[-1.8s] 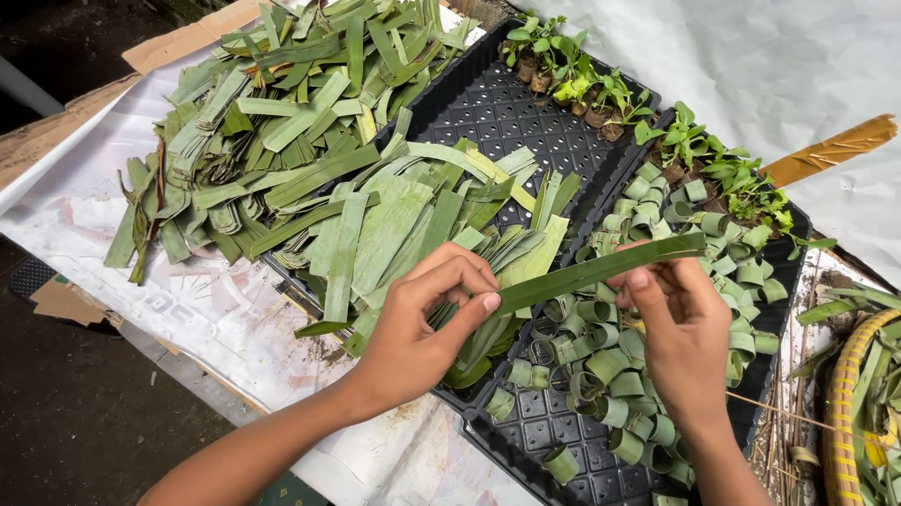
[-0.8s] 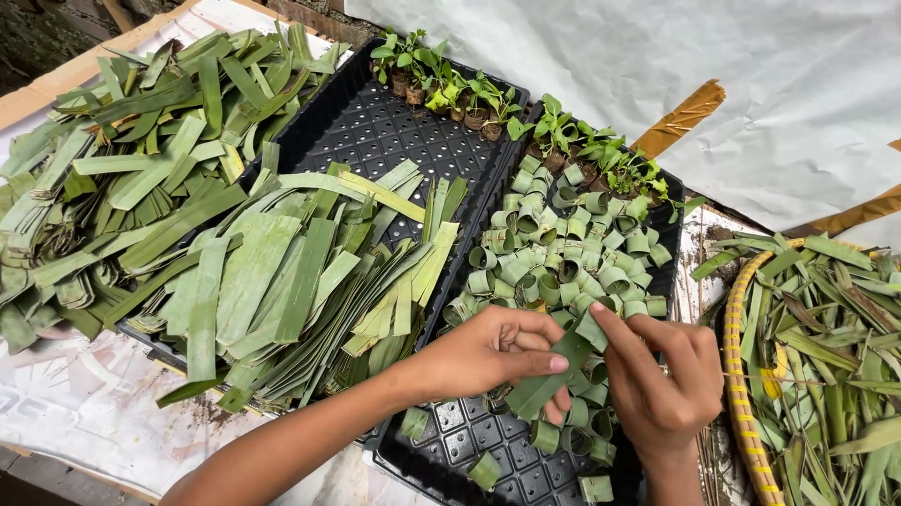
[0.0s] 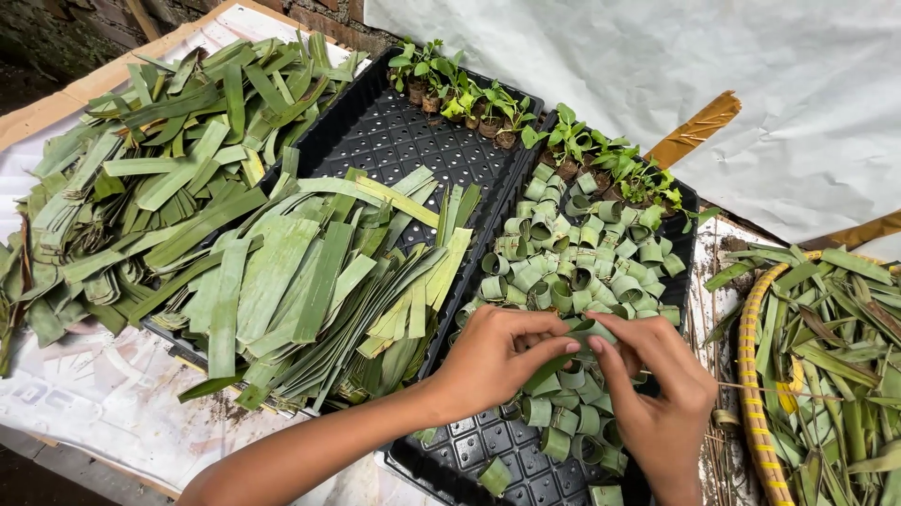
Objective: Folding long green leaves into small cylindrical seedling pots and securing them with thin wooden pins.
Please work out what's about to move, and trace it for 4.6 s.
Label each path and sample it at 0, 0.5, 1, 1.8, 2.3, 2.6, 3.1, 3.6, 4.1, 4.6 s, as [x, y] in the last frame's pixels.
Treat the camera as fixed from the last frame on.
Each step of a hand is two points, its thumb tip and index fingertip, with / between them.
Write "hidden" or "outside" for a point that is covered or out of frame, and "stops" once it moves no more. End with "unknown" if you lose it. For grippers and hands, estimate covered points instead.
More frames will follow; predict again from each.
green leaf strip: [574, 342] [567, 333] [553, 324] [563, 342] [590, 333] [593, 339] [554, 303] [549, 298] [544, 298] [539, 294]
thin wooden stick: [760, 389] [740, 389] [734, 391] [725, 389] [738, 392] [737, 393] [729, 387] [722, 383] [727, 383] [705, 387]
left hand: [577, 346]/[583, 350] [557, 320]/[578, 306] [546, 318]/[564, 294] [545, 344]/[571, 321] [569, 359]/[576, 342] [575, 361]/[580, 348] [549, 313]/[551, 311] [545, 308]/[543, 304] [538, 306]/[538, 305] [534, 305]/[536, 299]
right hand: [594, 342]/[596, 318] [561, 348]/[570, 326] [542, 380]/[561, 323] [553, 365]/[571, 363] [582, 350]/[596, 360] [582, 354]/[598, 374] [574, 379]/[583, 350] [573, 367]/[575, 355] [579, 367]/[581, 357] [599, 332]/[579, 315]

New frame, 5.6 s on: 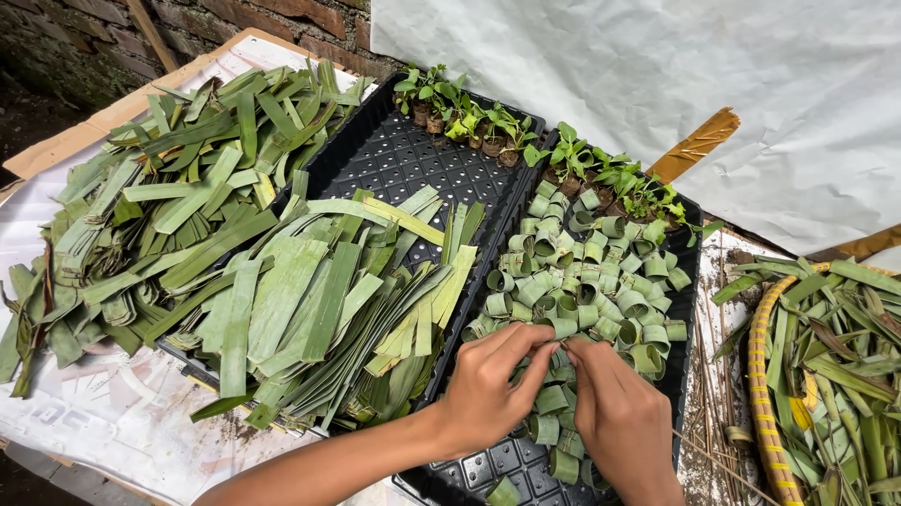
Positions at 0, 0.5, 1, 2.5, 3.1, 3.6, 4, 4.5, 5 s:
green leaf strip: [560, 329] [564, 342] [564, 331] [562, 345] [566, 342] [572, 347] [566, 352] [552, 328] [549, 346]
thin wooden stick: [693, 446] [689, 460] [702, 445] [691, 448] [694, 448] [704, 430] [697, 453] [716, 425] [763, 421]
left hand: [552, 348]/[553, 338] [555, 367]/[561, 359] [552, 349]/[559, 338] [551, 338]/[562, 349] [559, 360]/[566, 343] [568, 366]/[566, 361] [561, 370]/[550, 382] [553, 334]/[553, 337] [530, 372]/[551, 351]
right hand: [578, 357]/[571, 352] [576, 366]/[569, 373] [580, 366]/[580, 349] [578, 369]/[572, 364] [580, 363]/[576, 360] [579, 368]/[573, 371] [578, 367]/[576, 380] [592, 371]/[585, 373] [614, 381]/[617, 368]

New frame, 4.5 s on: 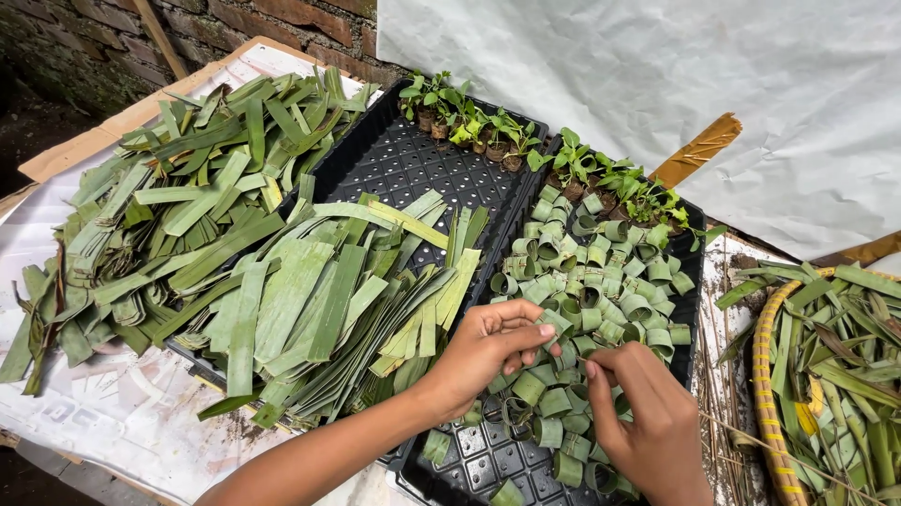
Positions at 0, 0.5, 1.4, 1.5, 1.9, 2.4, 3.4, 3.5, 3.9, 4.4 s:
green leaf strip: [555, 327] [552, 346] hidden hidden hidden hidden hidden hidden hidden hidden
green leaf strip: hidden hidden hidden hidden hidden [373, 352] [544, 390] [559, 403] [603, 428] [640, 393]
thin wooden stick: [718, 423] [767, 421] [655, 454] [653, 452] [631, 448] [597, 448] [717, 439] [737, 438] [769, 440] [799, 439]
left hand: [555, 333]/[555, 336] [533, 372]/[553, 351] [366, 387]/[384, 353] [374, 393]/[379, 354] [354, 384]/[360, 368] [318, 378]/[335, 375] [468, 435]/[464, 432] [504, 450]/[508, 431] [602, 436]/[599, 443] [621, 407]/[620, 411]
right hand: [594, 370]/[588, 372] [617, 382]/[620, 370] [432, 384]/[429, 334] [428, 369]/[417, 334] [416, 334]/[416, 322] [389, 365]/[389, 359] [593, 349]/[614, 348] [598, 373]/[621, 368] [626, 402]/[627, 398] [652, 416]/[669, 370]

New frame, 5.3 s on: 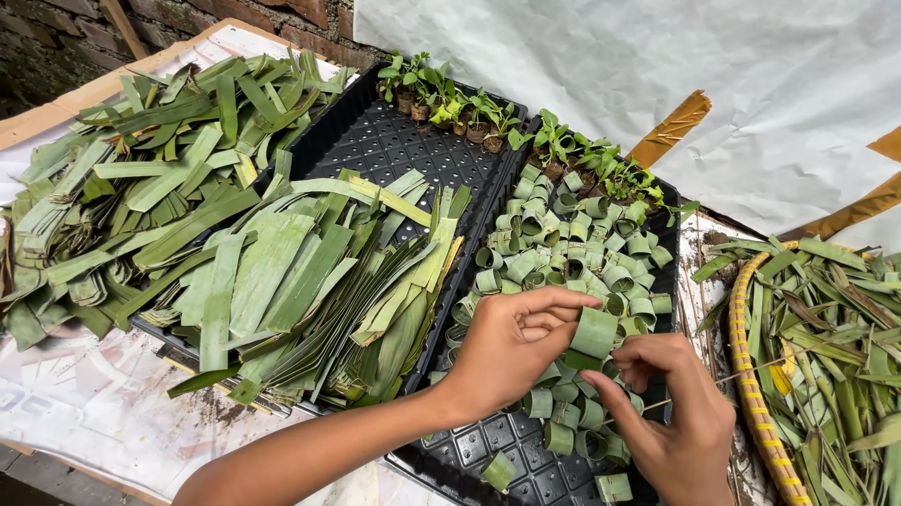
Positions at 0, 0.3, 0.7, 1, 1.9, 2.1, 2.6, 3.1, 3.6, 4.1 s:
green leaf strip: [594, 336] [612, 340] [624, 336] [597, 329] [594, 339] [590, 332] [582, 317] [584, 317] [583, 325] [582, 328]
thin wooden stick: [735, 375] [740, 372] [744, 367] [737, 372] [769, 423] [766, 427] [722, 449] [718, 479] [713, 479] [703, 459]
left hand: [577, 325]/[601, 303] [584, 345]/[605, 295] [606, 356]/[612, 344] [591, 337]/[592, 333] [581, 342]/[590, 341] [575, 336]/[582, 334] [574, 325]/[575, 323] [573, 334]/[574, 324] [568, 341]/[572, 342] [567, 342]/[571, 346]
right hand: [589, 375]/[619, 362] [607, 365]/[622, 368] [625, 364]/[626, 356] [621, 406]/[643, 395] [642, 354]/[645, 340] [643, 347]/[634, 346] [601, 351]/[594, 353] [595, 348]/[587, 344] [601, 352]/[589, 361] [578, 348]/[573, 370]

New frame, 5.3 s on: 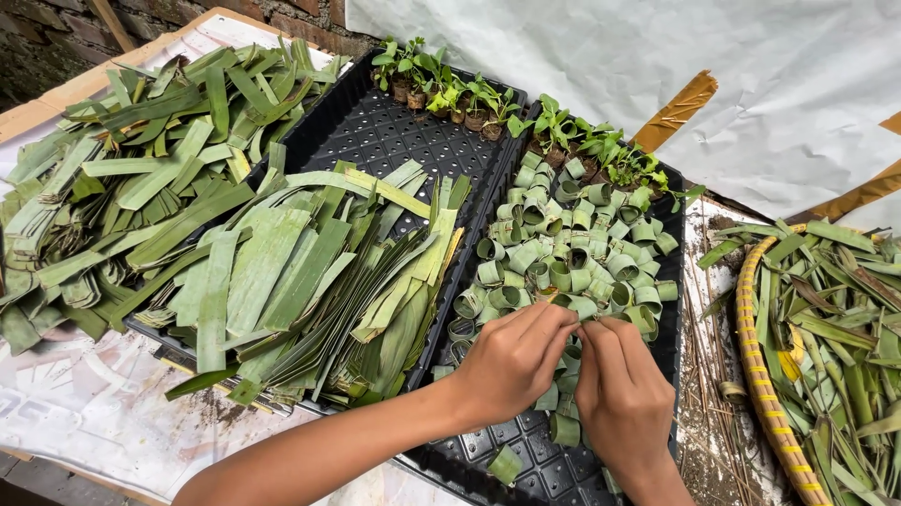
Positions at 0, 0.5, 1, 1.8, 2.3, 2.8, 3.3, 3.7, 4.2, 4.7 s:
green leaf strip: [580, 309] [573, 304] [574, 312] [575, 317] [579, 308] [579, 314] [579, 308] [550, 310] hidden hidden
thin wooden stick: [697, 458] [721, 417] [717, 409] [713, 418] [726, 403] [729, 415] [744, 419] [756, 410] [723, 386] hidden
left hand: [567, 326]/[571, 327] [561, 302]/[573, 304] [570, 303]/[576, 313] [571, 305]/[577, 319] [576, 320]/[580, 324] [571, 327]/[568, 337] [580, 313]/[581, 317] [539, 320]/[550, 297] [440, 336]/[479, 305] [318, 337]/[321, 318]
right hand: [591, 333]/[583, 332] [592, 332]/[594, 328] [592, 333]/[591, 327] [590, 333]/[587, 330] [595, 331]/[589, 331] [589, 335]/[587, 345] [607, 328]/[602, 337] [597, 334]/[602, 350] [569, 350]/[570, 352] [434, 248]/[426, 240]

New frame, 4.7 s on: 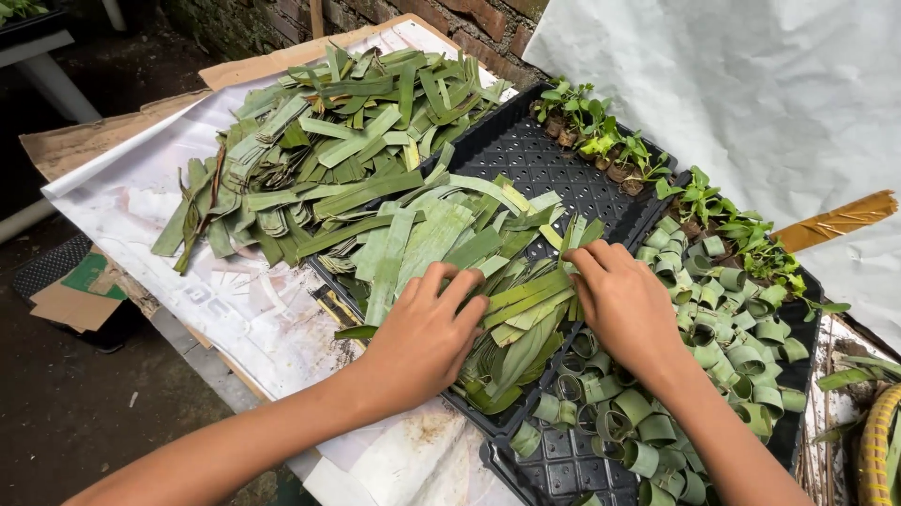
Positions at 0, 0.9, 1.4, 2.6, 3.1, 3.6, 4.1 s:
green leaf strip: [528, 285] [547, 262] [571, 289] [734, 467] [733, 447] [735, 459] [741, 455]
left hand: [470, 325]/[480, 310] [477, 328]/[477, 304] [525, 304]/[530, 302] [721, 454]/[745, 456] [707, 427]/[733, 420] [722, 460]/[742, 442] [737, 465]/[732, 455]
right hand: [577, 279]/[570, 269] [613, 230]/[606, 240] [624, 255]/[615, 257] [768, 491]/[778, 464] [739, 478]/[745, 462] [744, 483]/[746, 483] [747, 470]/[740, 468]

